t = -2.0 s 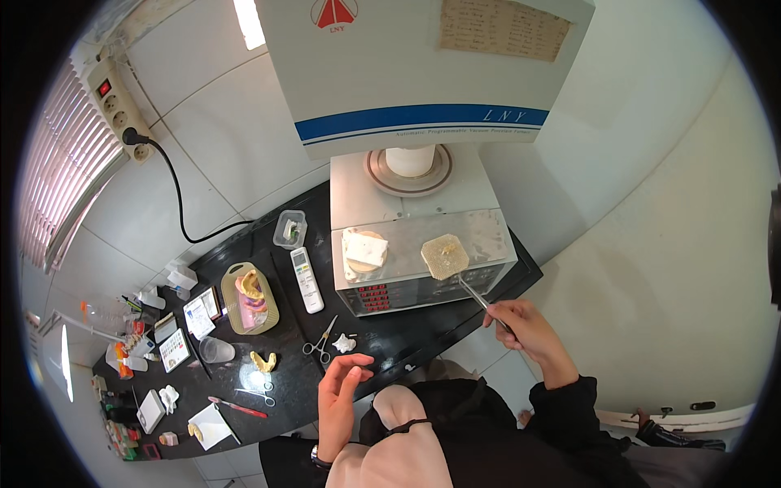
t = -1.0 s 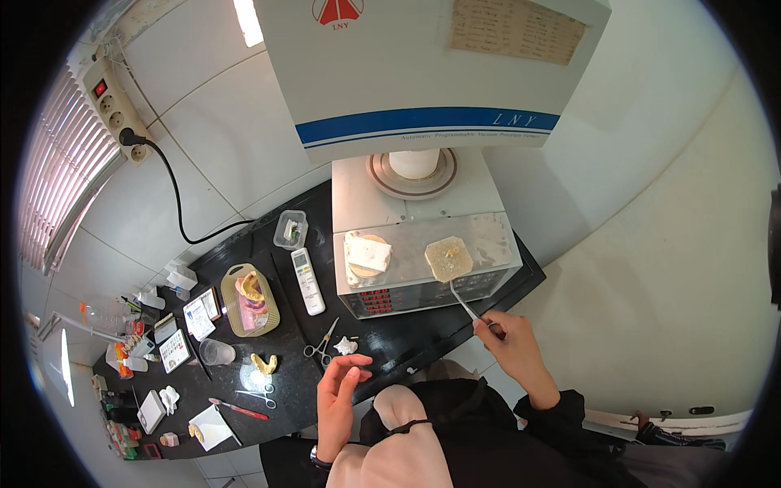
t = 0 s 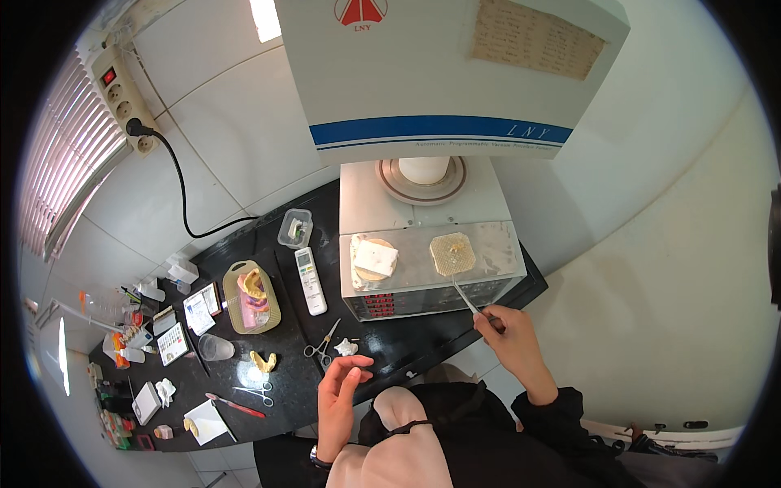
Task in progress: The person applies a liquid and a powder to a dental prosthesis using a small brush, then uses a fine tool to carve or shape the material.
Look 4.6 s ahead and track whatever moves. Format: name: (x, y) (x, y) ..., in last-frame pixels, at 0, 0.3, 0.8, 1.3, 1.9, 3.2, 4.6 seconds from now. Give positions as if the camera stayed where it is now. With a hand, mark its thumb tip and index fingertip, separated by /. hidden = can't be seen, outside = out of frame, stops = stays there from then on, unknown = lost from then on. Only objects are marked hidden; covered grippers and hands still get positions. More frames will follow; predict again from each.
long metal tweezers: (472, 307) (472, 307) (409, 386) (419, 425) (313, 377) (299, 365) (299, 365)
right hand: (479, 316)/(484, 325) (479, 316)/(485, 324) (424, 395)/(433, 391) (436, 425)/(449, 415) (335, 386)/(344, 380) (378, 421)/(382, 408) (352, 392)/(356, 379)

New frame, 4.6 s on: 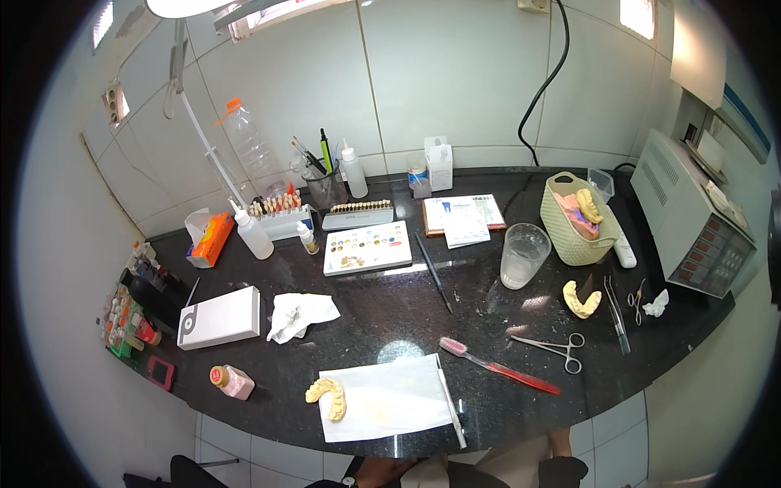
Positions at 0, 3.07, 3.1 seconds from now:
metal carving knife: (453, 406) (486, 380) (487, 378)
left hand: (416, 463)/(416, 445) (354, 408)/(322, 374) (353, 408)/(321, 375)
right hand: (542, 411)/(553, 396) (503, 393)/(496, 377) (503, 393)/(494, 378)

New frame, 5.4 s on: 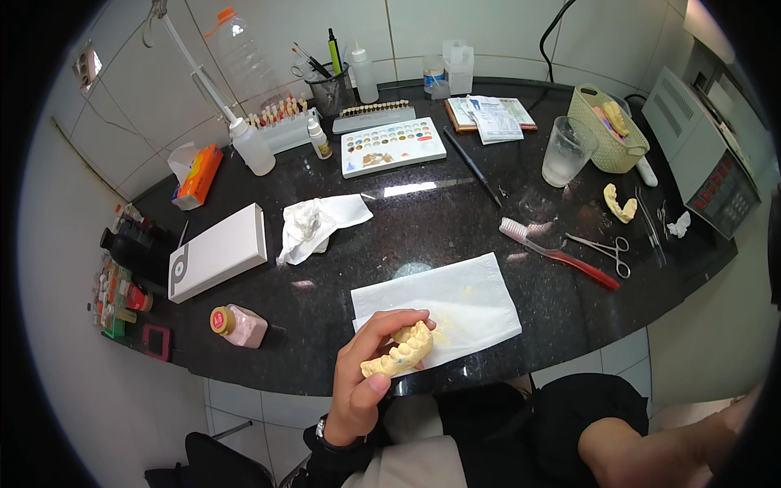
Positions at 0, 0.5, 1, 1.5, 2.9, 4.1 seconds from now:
yellow plaster dental model: (403, 350) (403, 352) (419, 349) (426, 354) (440, 367) (438, 356)
metal carving knife: hidden hidden hidden (569, 323) (524, 367) (542, 342)
left hand: (384, 374)/(417, 314) (387, 374)/(416, 314) (414, 375)/(424, 311) (416, 366)/(442, 321) (435, 389)/(433, 356) (452, 377)/(435, 355)

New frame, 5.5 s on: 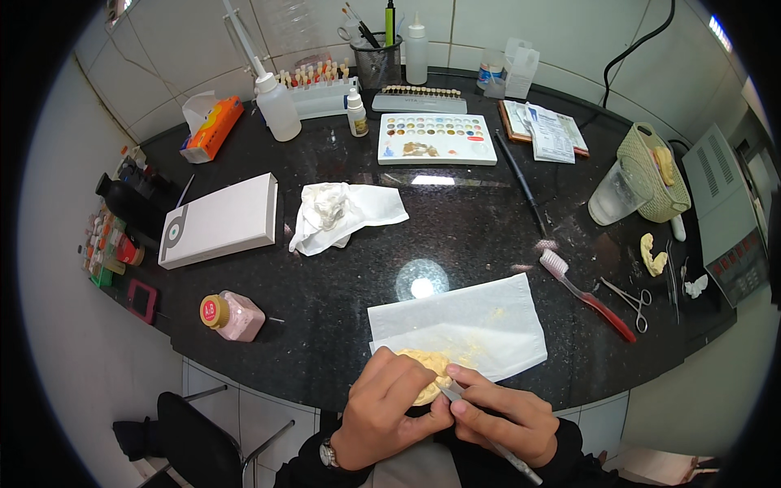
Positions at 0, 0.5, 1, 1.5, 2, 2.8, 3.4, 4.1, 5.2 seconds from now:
metal carving knife: (494, 440) (493, 437) (491, 437) (502, 435) (498, 432) (501, 432) (493, 435) (489, 432) (511, 425)
right hand: (453, 425)/(452, 399) (450, 417)/(448, 393) (451, 411)/(451, 389) (453, 413)/(456, 396) (452, 410)/(456, 392) (452, 410)/(459, 393) (448, 408)/(451, 390) (446, 406)/(452, 387) (460, 406)/(467, 393)

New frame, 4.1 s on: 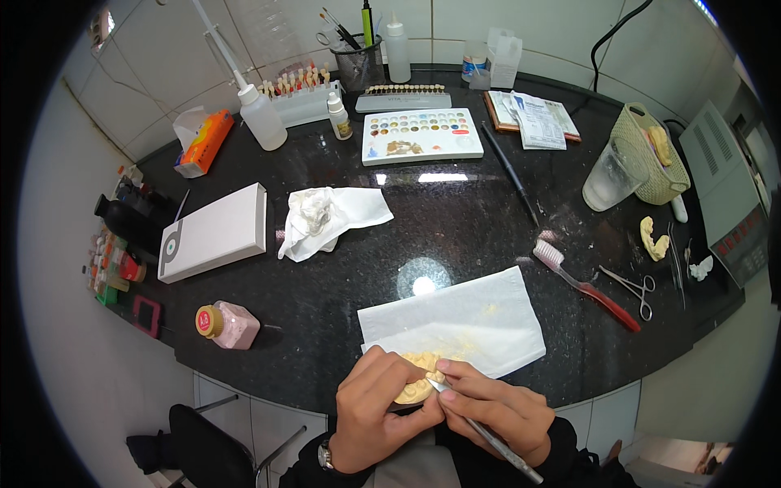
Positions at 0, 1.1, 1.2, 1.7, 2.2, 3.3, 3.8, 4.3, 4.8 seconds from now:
metal carving knife: (487, 433) (509, 426) (508, 424) (491, 433) stops
right hand: (442, 407)/(446, 388) (456, 407)/(461, 394) (456, 405)/(460, 394) (443, 407)/(447, 391) (443, 407)/(445, 390) (441, 404)/(446, 389) (442, 398)/(447, 383) stops

